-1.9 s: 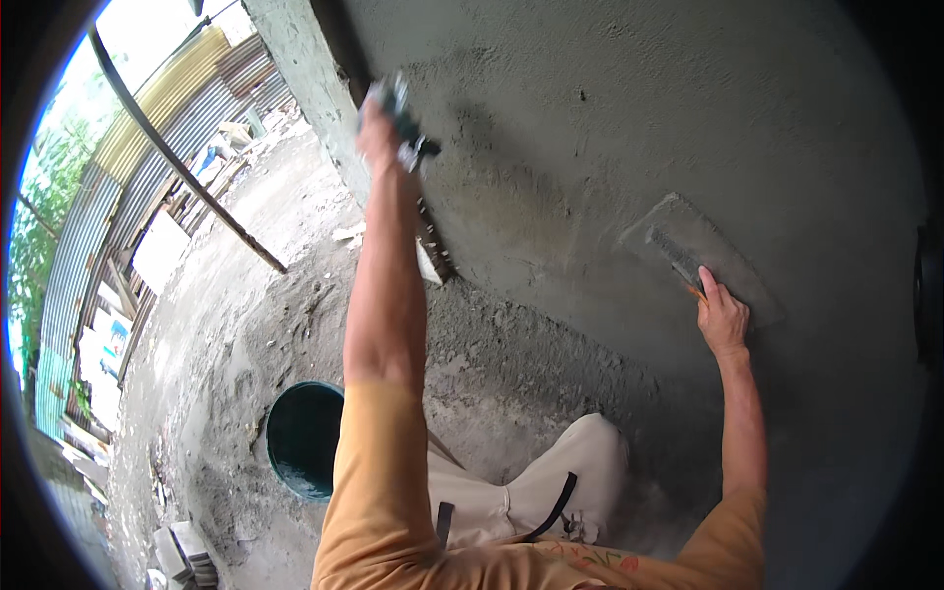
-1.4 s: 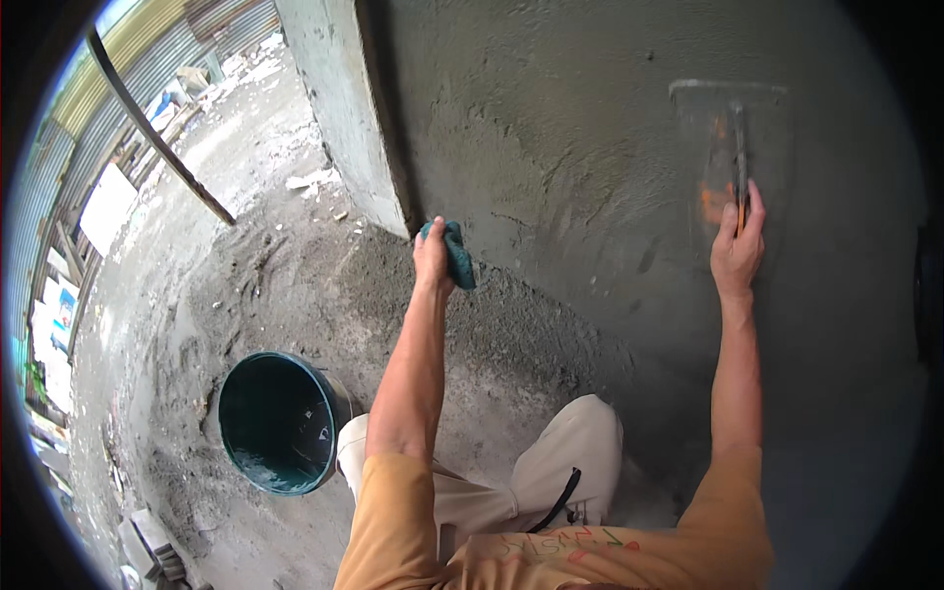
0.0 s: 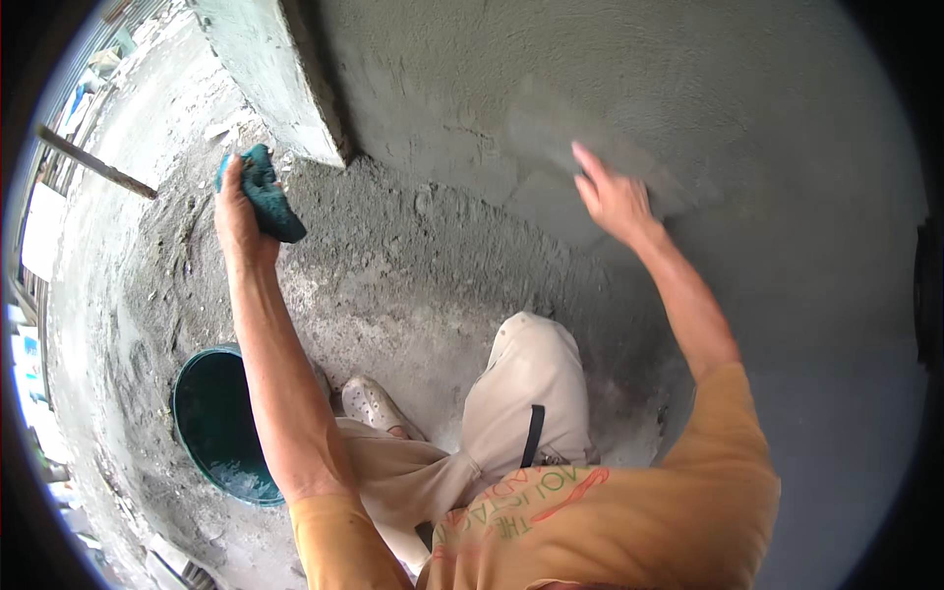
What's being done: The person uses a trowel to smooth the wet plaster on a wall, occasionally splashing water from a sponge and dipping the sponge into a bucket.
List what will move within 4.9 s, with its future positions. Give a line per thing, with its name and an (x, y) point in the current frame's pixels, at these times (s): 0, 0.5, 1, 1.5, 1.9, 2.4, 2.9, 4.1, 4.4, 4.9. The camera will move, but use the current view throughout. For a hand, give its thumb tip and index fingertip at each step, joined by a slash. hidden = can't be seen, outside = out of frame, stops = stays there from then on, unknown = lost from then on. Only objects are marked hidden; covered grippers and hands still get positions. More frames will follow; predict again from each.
rectangular plastering trowel: (605, 159) (603, 189) (540, 131) (695, 78) outside (410, 107) outside (519, 20) (557, 118) (485, 41)
teal sponge: (264, 195) (177, 252) (251, 419) outside (196, 398) (256, 403) hidden (177, 400) (265, 189) (195, 342)
left hand: (234, 158)/(250, 158) (142, 224)/(162, 212) (234, 401)/(240, 404) outside (174, 378)/(182, 378) (268, 403)/(257, 401) (300, 388)/(295, 372) (150, 386)/(170, 381) (234, 159)/(255, 157) (167, 314)/(171, 315)
right hand: (580, 180)/(577, 143) (599, 211)/(595, 181) (523, 164)/(522, 131) (702, 121)/(718, 90) unknown

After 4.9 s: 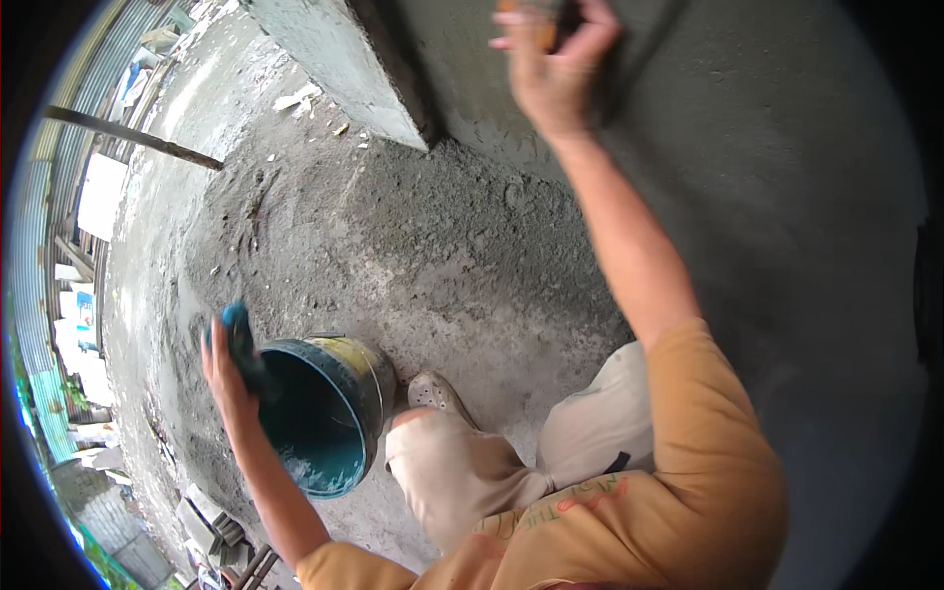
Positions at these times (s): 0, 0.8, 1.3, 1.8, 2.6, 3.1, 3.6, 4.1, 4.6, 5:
rectangular plastering trowel: (590, 27) (519, 115) (678, 254) (513, 155) (507, 155) (589, 209) (522, 160) (516, 157) (508, 148) (487, 200)
teal sponge: (245, 347) (270, 374) (269, 412) hidden hidden hidden hidden hidden hidden hidden
left hand: (213, 320)/(219, 316) (278, 374)/(275, 370) (277, 409)/(275, 407) (292, 379)/(291, 381) (313, 368)/(300, 354) (308, 365)/(299, 351) (313, 368)/(297, 352) (319, 375)/(296, 360) (316, 371)/(294, 357) (297, 374)/(282, 360)
right hand: (513, 16)/outside (499, 134)/(500, 101) (660, 263)/(660, 241) (489, 172)/(482, 154) (478, 168)/(475, 149) (567, 227)/(561, 204) (499, 177)/(494, 155) (491, 174)/(488, 151) (479, 164)/(477, 138) (476, 217)/(460, 200)

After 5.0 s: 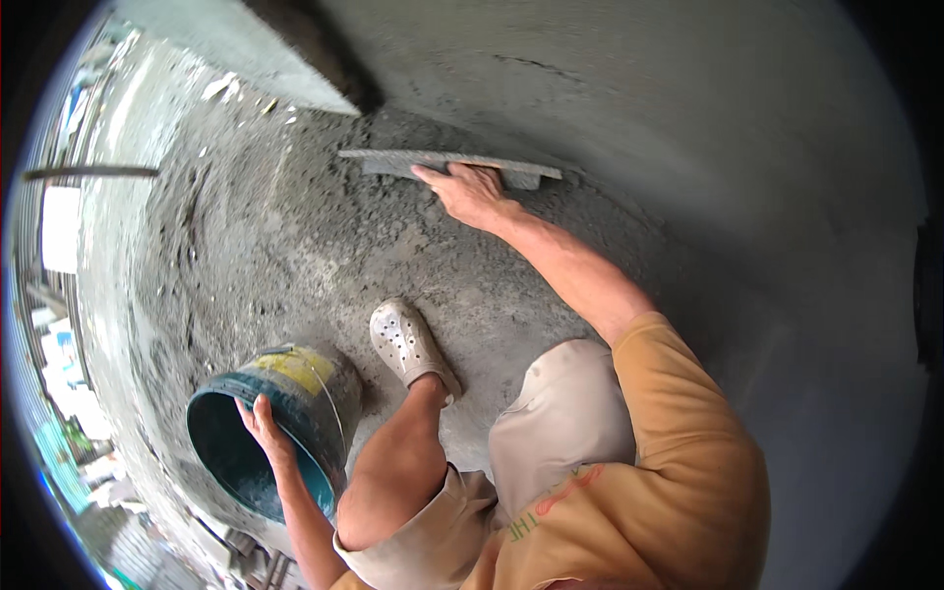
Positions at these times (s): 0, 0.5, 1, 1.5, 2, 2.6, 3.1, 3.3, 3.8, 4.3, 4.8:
rectangular plastering trowel: (450, 164) (649, 201) (521, 128) (682, 233) (672, 249) (778, 234) (698, 322) (705, 341) hidden outside hidden
teal sponge: hidden hidden hidden (256, 325) hidden (414, 176) (158, 202) hidden (167, 347) hidden hidden
left hand: (256, 397)/(241, 379) (261, 389)/(245, 374) (258, 390)/(252, 370) (295, 335)/(276, 297) unknown
right hand: (439, 185)/(417, 167) (629, 224)/(620, 198) (494, 150)/(483, 124) (665, 249)/(663, 221) (658, 265)/(656, 252) (762, 289)/(784, 252) (687, 336)/(699, 311) (697, 359)/(705, 336) unknown

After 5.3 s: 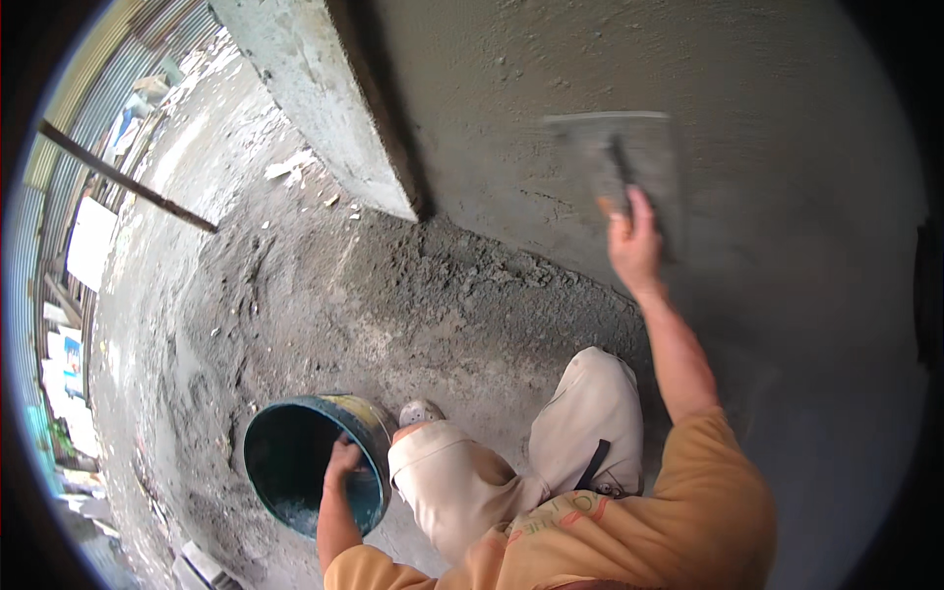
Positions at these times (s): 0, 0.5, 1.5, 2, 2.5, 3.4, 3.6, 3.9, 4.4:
rectangular plastering trowel: (619, 184) (792, 190) outside (657, 205) (477, 211) (605, 207) (601, 103) (514, 202) (578, 138)
teal sponge: hidden (281, 392) (269, 387) (277, 365) (272, 381) (362, 439) (361, 447) (360, 462) hidden
left hand: (361, 445)/(361, 435) (225, 390)/(251, 374) (264, 371)/(271, 375) (285, 362)/(284, 356) (275, 377)/(276, 369) (390, 444)/(372, 431) (391, 456)/(381, 445) (348, 449)/(339, 443) (578, 158)/(564, 181)
right hand: (617, 215)/(635, 184) (773, 226)/(790, 207) outside (640, 233)/(658, 213) (476, 228)/(480, 201) (620, 234)/(615, 205) (623, 125)/(617, 94) (490, 218)/(488, 194) (585, 191)/(586, 154)

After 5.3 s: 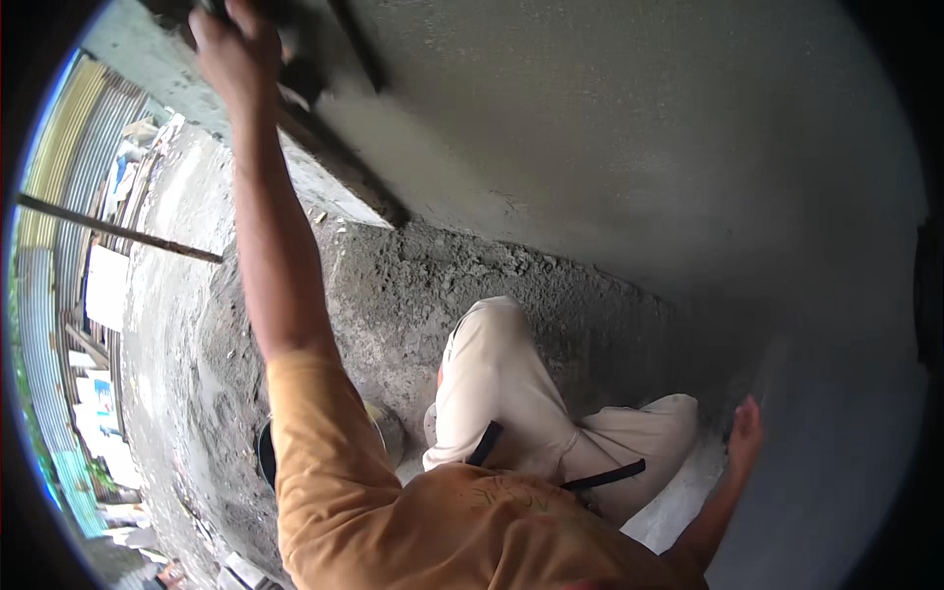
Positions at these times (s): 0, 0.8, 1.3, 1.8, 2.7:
rectangular plastering trowel: (288, 37) (350, 91) outside (383, 57) (426, 145)
left hand: outside/(226, 7) (357, 100)/(336, 97) unknown
right hand: (741, 411)/(749, 399) (726, 448)/(736, 442) (715, 442)/(718, 440) (681, 472)/(687, 468) (679, 471)/(683, 469)

